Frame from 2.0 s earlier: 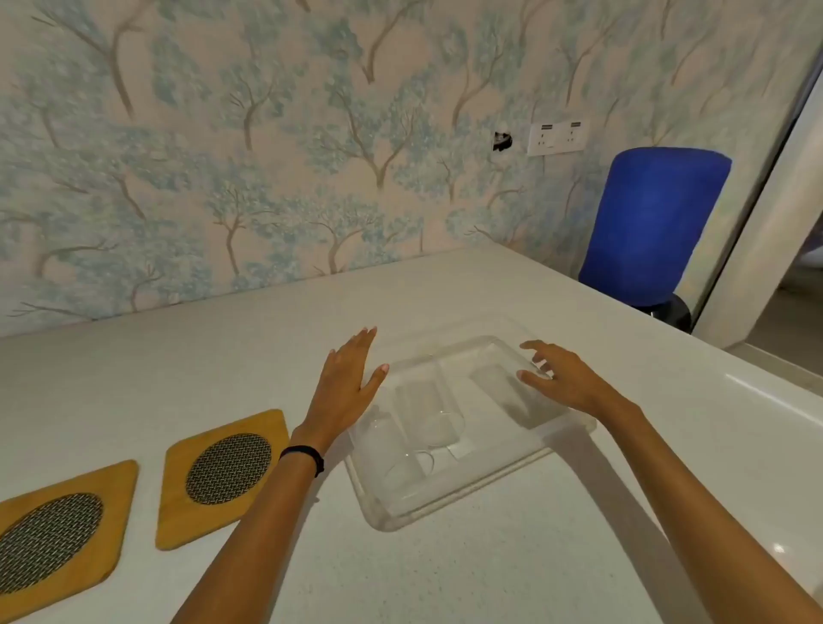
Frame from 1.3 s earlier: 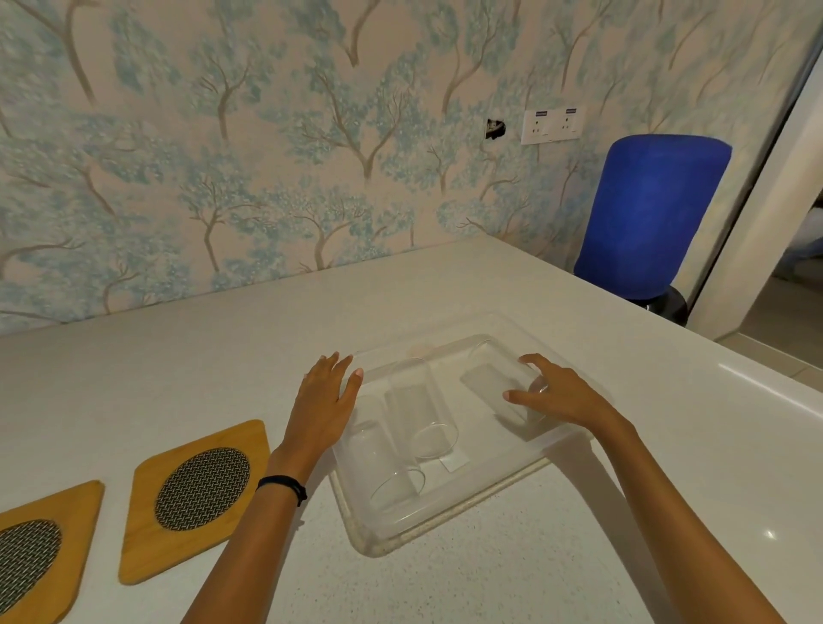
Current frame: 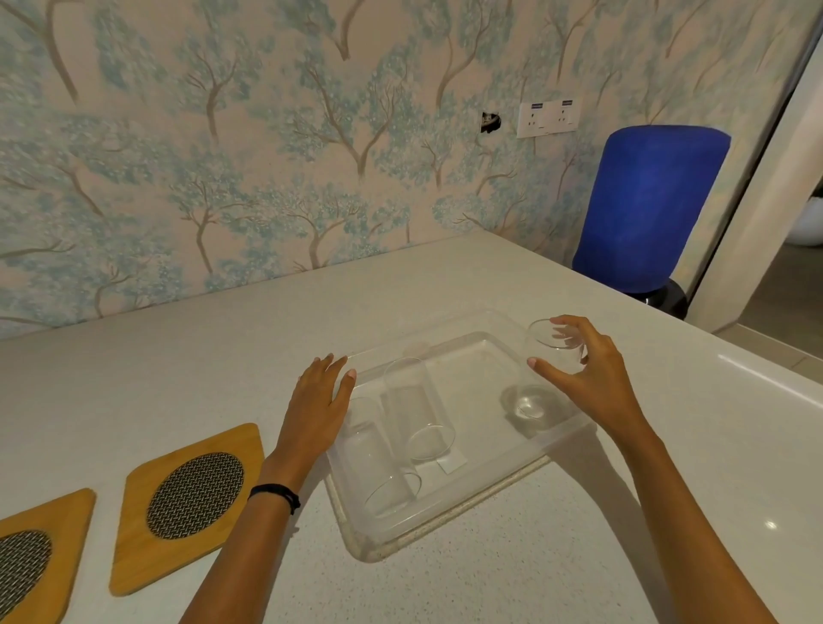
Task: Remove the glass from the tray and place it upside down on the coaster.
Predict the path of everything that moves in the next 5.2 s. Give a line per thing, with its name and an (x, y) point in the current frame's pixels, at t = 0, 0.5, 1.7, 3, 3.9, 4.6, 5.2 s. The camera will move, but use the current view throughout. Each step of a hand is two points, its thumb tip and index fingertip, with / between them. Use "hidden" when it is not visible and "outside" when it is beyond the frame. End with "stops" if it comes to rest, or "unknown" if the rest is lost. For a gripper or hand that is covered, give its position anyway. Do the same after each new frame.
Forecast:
clear drinking glass: (378, 468) (378, 468) (378, 468) (378, 468) (378, 468) (393, 469) (401, 431)
clear drinking glass: (417, 421) (417, 421) (412, 423) (470, 398) (471, 392) stops
right hand: (529, 362)/(549, 319) (534, 364)/(554, 325) (398, 424)/(428, 372) (456, 376)/(467, 346) (435, 375)/(425, 360) (336, 439)/(351, 397) (373, 410)/(392, 351)

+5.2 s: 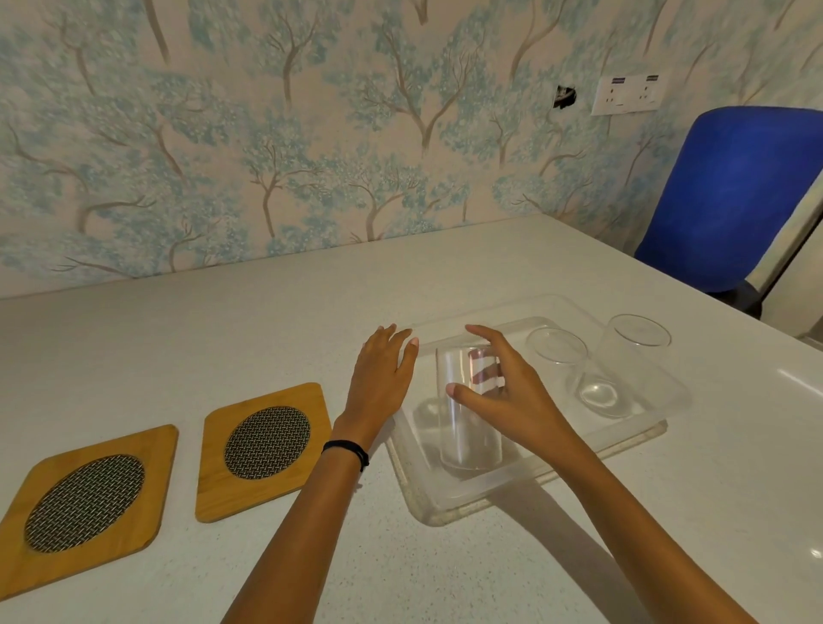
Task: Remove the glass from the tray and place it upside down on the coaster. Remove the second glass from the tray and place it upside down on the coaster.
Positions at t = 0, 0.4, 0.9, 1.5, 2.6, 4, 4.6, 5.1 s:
clear drinking glass: (468, 405) (462, 403) (459, 406) (457, 404) (460, 404) (239, 417) stops
left hand: (410, 342)/(407, 325) (411, 341)/(408, 325) (412, 341)/(409, 326) (402, 342)/(396, 329) (245, 469)/(246, 439) (210, 483)/(225, 457) (212, 484)/(234, 459) (380, 488)/(386, 439)
right hand: (445, 381)/(465, 325) (442, 396)/(465, 332) (441, 405)/(460, 341) (438, 412)/(454, 338) (441, 398)/(450, 344) (209, 414)/(223, 353) (261, 396)/(259, 354) (437, 369)/(432, 340)

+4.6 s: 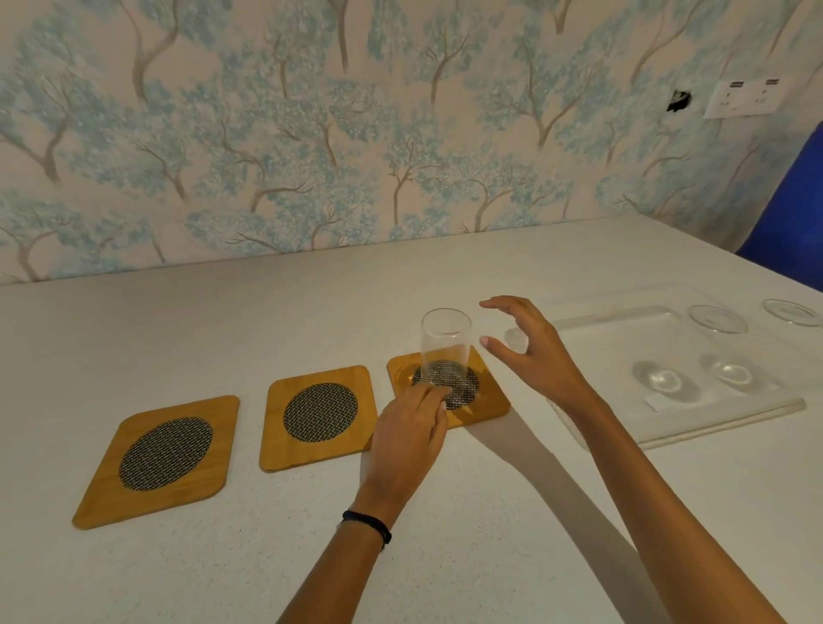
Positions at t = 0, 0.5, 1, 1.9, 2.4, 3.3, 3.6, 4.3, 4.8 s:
clear drinking glass: (689, 350) (689, 350) (687, 355) (694, 348) (648, 314) (397, 381) (334, 377) (316, 382) (316, 381)
left hand: (439, 402)/(446, 387) (585, 414)/(581, 380) (616, 407)/(601, 376) (583, 420)/(576, 386) (464, 428)/(465, 398) (317, 455)/(306, 426) (318, 461)/(307, 432) (314, 460)/(304, 431) (350, 460)/(345, 437)
right hand: (481, 337)/(479, 305) (622, 328)/(618, 305) (704, 323)/(725, 297) (701, 324)/(737, 292) (645, 299)/(679, 252) (376, 378)/(375, 326) (308, 374)/(313, 327) (290, 376)/(294, 331) (353, 370)/(336, 355)

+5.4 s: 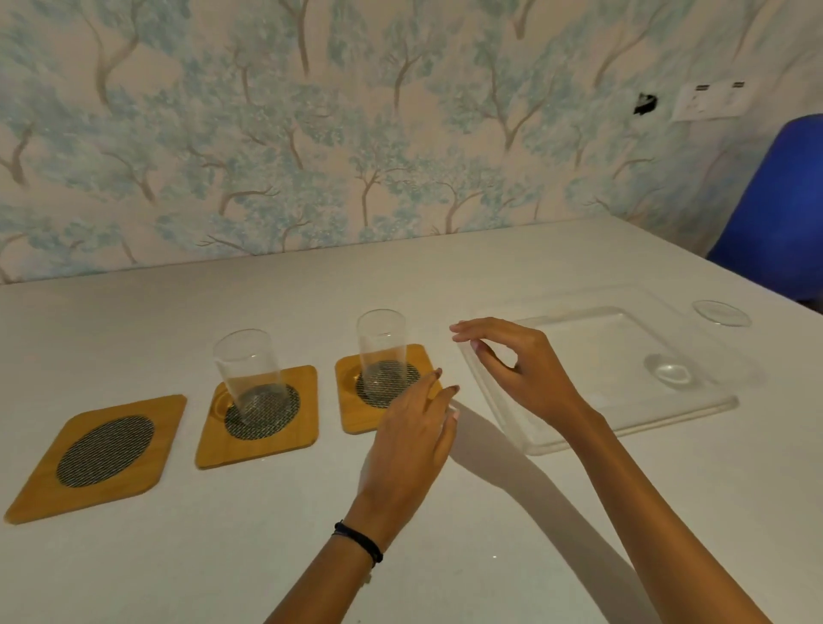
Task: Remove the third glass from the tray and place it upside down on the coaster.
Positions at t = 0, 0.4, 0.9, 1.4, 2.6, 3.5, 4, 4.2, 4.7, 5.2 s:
clear drinking glass: (696, 342) (696, 342) (696, 342) (702, 344) (510, 332) (290, 380) (201, 397) (77, 411) (62, 415) (67, 417)
left hand: (453, 411)/(454, 386) (521, 383)/(513, 353) (527, 386)/(512, 353) (531, 387)/(521, 352) (471, 399)/(470, 374) (163, 466)/(183, 448) (96, 463)/(99, 436) (31, 483)/(36, 455) (55, 479)/(53, 447) (58, 481)/(58, 450)
right hand: (476, 342)/(455, 337) (628, 311)/(611, 300) (682, 319)/(704, 296) (682, 320)/(712, 295) (487, 310)/(503, 264) (272, 366)/(276, 308) (175, 386)/(183, 330) (48, 404)/(60, 348) (27, 414)/(37, 363) (32, 417)/(38, 367)

